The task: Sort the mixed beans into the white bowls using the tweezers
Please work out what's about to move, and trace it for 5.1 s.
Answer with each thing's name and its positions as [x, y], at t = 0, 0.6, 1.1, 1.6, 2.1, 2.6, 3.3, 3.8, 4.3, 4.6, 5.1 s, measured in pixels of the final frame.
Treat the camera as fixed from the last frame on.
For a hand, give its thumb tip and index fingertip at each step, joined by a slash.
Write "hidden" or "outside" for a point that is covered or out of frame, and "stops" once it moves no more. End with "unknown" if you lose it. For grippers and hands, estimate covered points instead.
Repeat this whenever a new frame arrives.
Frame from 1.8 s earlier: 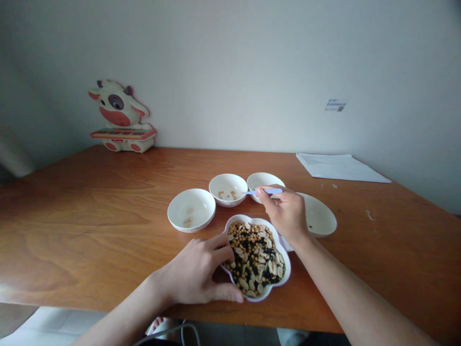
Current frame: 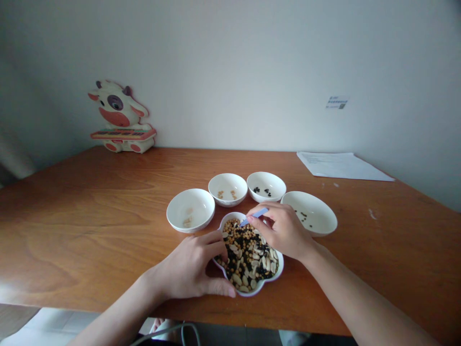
light purple tweezers: [254, 216] [253, 216] [253, 217] [258, 211] [255, 187] [254, 190] [257, 217] [262, 222] stops
yellow soybean: hidden hidden hidden [240, 219] [237, 192] hidden hidden hidden hidden hidden hidden
right hand: [251, 216]/[249, 223] [248, 217]/[246, 223] [249, 217]/[246, 224] [255, 209]/[251, 216] [251, 185]/[248, 188] [251, 189]/[248, 192] [255, 217]/[255, 225] [258, 225]/[258, 232] [257, 227]/[256, 234] [258, 227]/[257, 234] [259, 226]/[260, 234]

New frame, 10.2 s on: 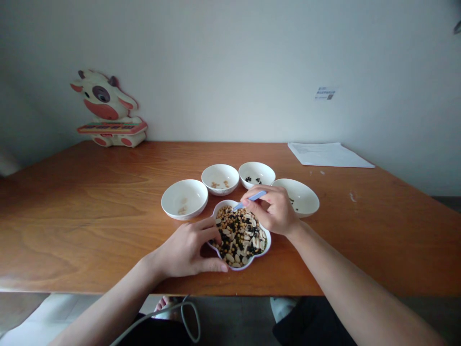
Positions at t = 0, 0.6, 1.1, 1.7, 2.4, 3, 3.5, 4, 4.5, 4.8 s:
light purple tweezers: [249, 200] [245, 178] [253, 183] [251, 199] [248, 201] [248, 200] [252, 173] [244, 179] [248, 180] [254, 189]
yellow soybean: [233, 210] [230, 183] hidden hidden hidden hidden hidden hidden hidden hidden
yellow soybean: hidden hidden hidden hidden hidden [236, 213] [230, 179] hidden hidden hidden
right hand: [245, 200]/[244, 209] [241, 176]/[239, 179] [249, 183]/[246, 186] [248, 200]/[248, 207] [245, 202]/[246, 209] [246, 199]/[246, 208] [248, 173]/[245, 176] [241, 178]/[238, 181] [246, 178]/[242, 181] [250, 187]/[249, 193]

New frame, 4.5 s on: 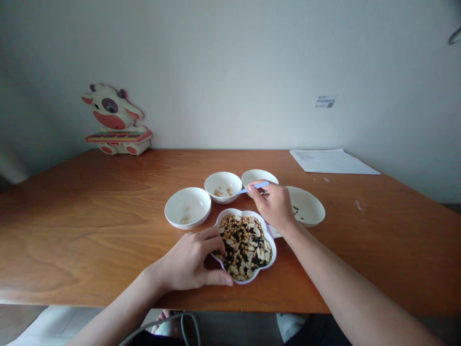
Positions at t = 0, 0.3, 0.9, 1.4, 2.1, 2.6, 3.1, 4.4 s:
light purple tweezers: [252, 188] [258, 198] [259, 206] [258, 206] [259, 206] [256, 189] [246, 187] [257, 203]
yellow soybean: hidden hidden hidden hidden [248, 217] [237, 194] hidden hidden
right hand: [249, 187]/[246, 189] [254, 196]/[253, 202] [255, 207]/[256, 214] [255, 206]/[256, 215] [255, 206]/[255, 215] [251, 189]/[247, 192] [242, 188]/[238, 191] [252, 203]/[253, 211]

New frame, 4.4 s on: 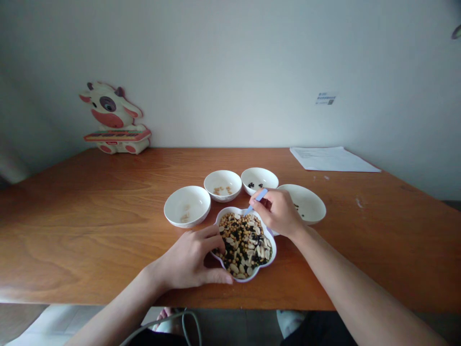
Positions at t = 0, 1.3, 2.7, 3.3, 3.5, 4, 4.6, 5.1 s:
light purple tweezers: [256, 201] [247, 209] [252, 213] [252, 213] [252, 213] [254, 205] [253, 196] [248, 186]
yellow soybean: hidden hidden hidden hidden hidden [241, 219] [238, 209] [231, 198]
right hand: [252, 201]/[253, 209] [243, 210]/[242, 213] [249, 212]/[251, 221] [248, 212]/[250, 221] [249, 211]/[250, 219] [252, 203]/[251, 211] [249, 194]/[247, 199] [247, 181]/[245, 187]

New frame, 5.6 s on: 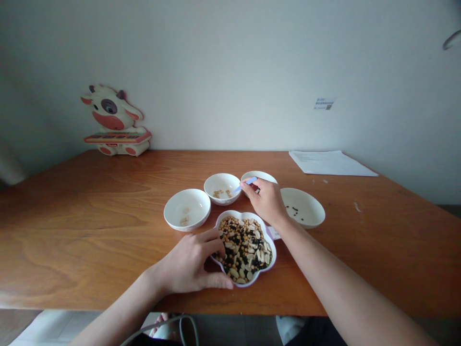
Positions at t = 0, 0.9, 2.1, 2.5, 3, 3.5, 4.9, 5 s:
light purple tweezers: [244, 185] [244, 219] [248, 218] [248, 218] [246, 220] [246, 220] [281, 182] [281, 182]
black bean: hidden hidden hidden hidden hidden [238, 235] [260, 188] [260, 188]
right hand: [242, 184]/[240, 187] [241, 220]/[241, 225] [244, 217]/[244, 223] [244, 219]/[244, 224] [244, 221]/[243, 227] [242, 221]/[243, 226] [279, 179]/[276, 182] [280, 178]/[277, 181]

